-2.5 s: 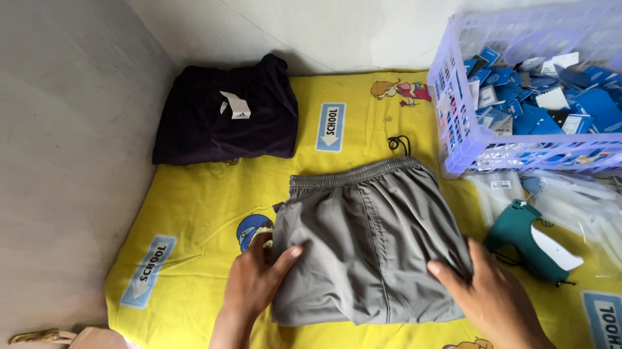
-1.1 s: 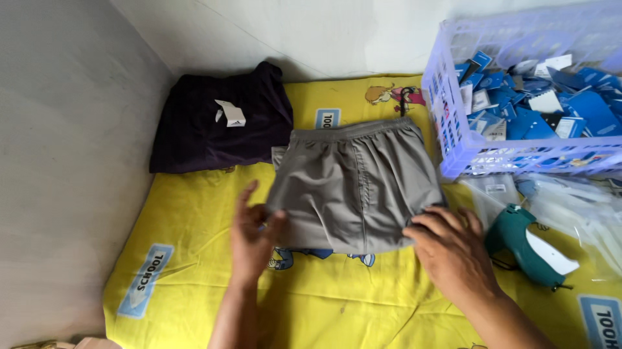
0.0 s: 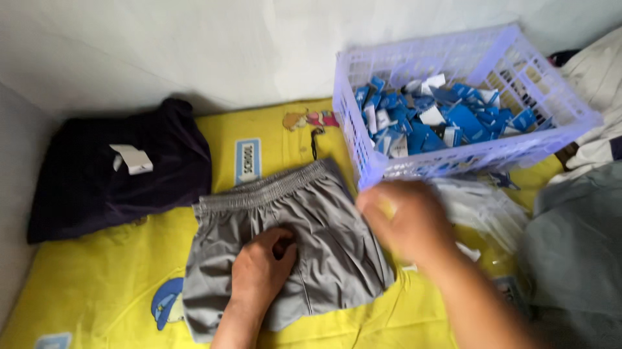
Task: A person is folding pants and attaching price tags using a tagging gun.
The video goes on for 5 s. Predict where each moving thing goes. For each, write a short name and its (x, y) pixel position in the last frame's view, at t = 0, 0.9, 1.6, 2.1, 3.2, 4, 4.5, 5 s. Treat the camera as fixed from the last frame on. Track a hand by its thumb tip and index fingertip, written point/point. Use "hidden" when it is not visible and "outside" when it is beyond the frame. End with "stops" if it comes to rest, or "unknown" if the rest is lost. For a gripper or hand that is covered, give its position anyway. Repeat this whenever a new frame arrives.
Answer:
orange and white price tag: hidden (394, 152) (301, 198) hidden hidden hidden (324, 214) (284, 242)
left hand: (293, 256)/(292, 243) (291, 252)/(292, 247) (299, 260)/(292, 228) (301, 251)/(293, 226) (295, 245)/(280, 236) (289, 243)/(269, 240) (286, 242)/(268, 237) (288, 247)/(269, 231)
right hand: (365, 211)/(369, 222) (396, 154)/(402, 161) (326, 223)/(315, 208) (314, 230)/(310, 230) (301, 246)/(306, 251) (309, 234)/(309, 236) (318, 227)/(312, 212) (293, 239)/(284, 239)

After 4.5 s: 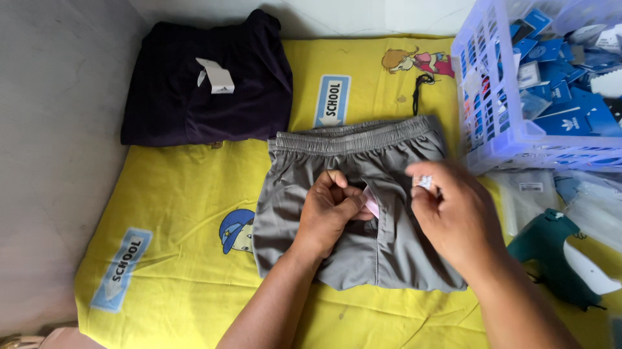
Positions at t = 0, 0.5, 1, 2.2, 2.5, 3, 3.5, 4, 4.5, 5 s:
teal tagging gun: (556, 254) (556, 254) (556, 254) (556, 254) (556, 254) (556, 254) (552, 245) (620, 243) (421, 240) (411, 233)
orange and white price tag: (426, 182) (373, 204) (364, 198) (380, 214) (381, 210) (376, 210) (383, 208) (388, 210) (382, 206) (379, 201)
left hand: (367, 202)/(348, 191) (369, 207)/(349, 185) (360, 200)/(346, 178) (365, 210)/(340, 170) (364, 212)/(343, 172) (366, 211)/(334, 166) (364, 208)/(334, 171) (368, 209)/(339, 171) (370, 211)/(341, 168) (371, 209)/(342, 165)
right hand: (413, 196)/(411, 176) (384, 204)/(374, 201) (373, 211)/(362, 201) (368, 201)/(370, 212) (377, 197)/(373, 211) (370, 201)/(370, 208) (529, 254)/(556, 228) (597, 260)/(598, 256) (425, 246)/(411, 221) (416, 242)/(404, 214)

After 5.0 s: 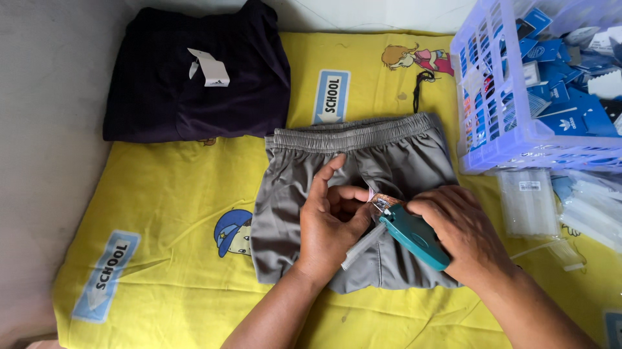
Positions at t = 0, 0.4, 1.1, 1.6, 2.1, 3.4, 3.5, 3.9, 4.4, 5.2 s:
teal tagging gun: (416, 236) (412, 232) (409, 231) (407, 229) (408, 229) (427, 235) (427, 235) (424, 230) (433, 222) (433, 219)
orange and white price tag: (384, 203) (383, 200) (373, 199) hidden hidden (389, 220) (389, 220) (381, 213) (389, 218) (391, 214)
left hand: (376, 211)/(346, 165) (371, 211)/(337, 157) (365, 211)/(337, 155) (366, 218)/(340, 153) (358, 236)/(342, 155) (385, 225)/(348, 158) (383, 225)/(347, 156) (376, 221)/(341, 149) (384, 217)/(347, 145) (389, 228)/(360, 151)
right hand: (420, 244)/(409, 216) (418, 236)/(404, 210) (412, 233)/(399, 211) (406, 228)/(399, 212) (407, 228)/(403, 209) (397, 225)/(400, 222) (397, 225)/(400, 222) (395, 222)/(398, 216) (398, 227)/(406, 226) (400, 228)/(398, 223)

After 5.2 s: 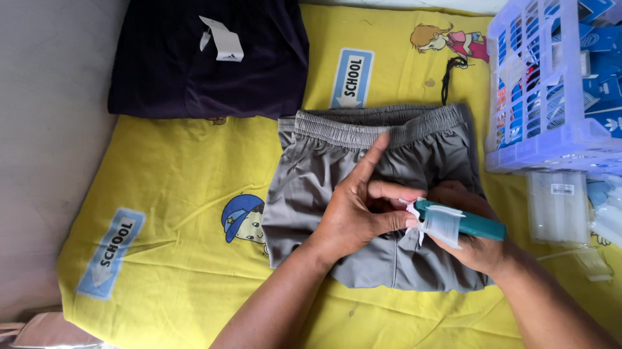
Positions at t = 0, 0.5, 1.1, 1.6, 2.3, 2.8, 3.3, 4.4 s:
gray shorts with black drawstring: (375, 199) (375, 199) (375, 199) (375, 199) (375, 199) (377, 206) (312, 160) (189, 28)
teal tagging gun: (461, 221) (464, 213) (462, 215) (573, 227) (596, 252) (594, 259) stops
orange and white price tag: (416, 213) (415, 204) (406, 196) (410, 202) (404, 209) (399, 213) (320, 155) (179, 33)
left hand: (414, 228)/(385, 142) (413, 227)/(385, 143) (399, 215)/(363, 143) (401, 207)/(397, 187) (324, 191)/(295, 162) (321, 213)/(306, 212) (216, 142)/(223, 120) (173, 16)/outside
right hand: (420, 227)/(419, 221) (429, 223)/(426, 208) (436, 227)/(443, 228) (549, 242)/(541, 217) (611, 276)/outside (436, 202)/(447, 199) (380, 151)/(393, 114) (217, 20)/outside

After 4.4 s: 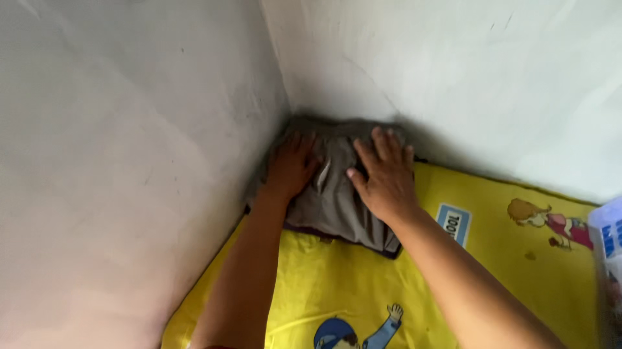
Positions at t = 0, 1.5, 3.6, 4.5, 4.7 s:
gray shorts with black drawstring: (338, 186) (331, 169) stops
left hand: (317, 163)/(313, 140) (404, 279)/(403, 279) outside (385, 313)/(367, 275) (409, 328)/(385, 283)
right hand: (353, 178)/(363, 149) outside outside outside/(609, 340) outside

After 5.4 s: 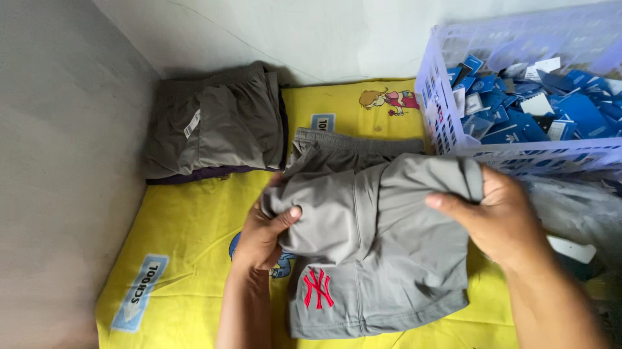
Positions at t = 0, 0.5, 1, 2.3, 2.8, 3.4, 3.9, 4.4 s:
gray shorts with red logo: (377, 228) (382, 69) (348, 205) (366, 259) stops
black tag with red crest: hidden hidden hidden hidden hidden hidden (466, 116) (391, 243)
left hand: (301, 216)/(288, 176) (250, 90)/(200, 39) (280, 264)/(263, 226) (322, 282)/(322, 257) (362, 265)/(361, 264) (364, 266)/(359, 257) (360, 259)/(345, 243) (355, 263)/(343, 241)
right hand: (430, 206)/(434, 175) (507, 49)/(518, 26) (415, 261)/(449, 276) (432, 292)/(445, 258) (444, 222)/(440, 227) (462, 128)/(456, 131) (477, 115)/(478, 133) (412, 248)/(412, 252)

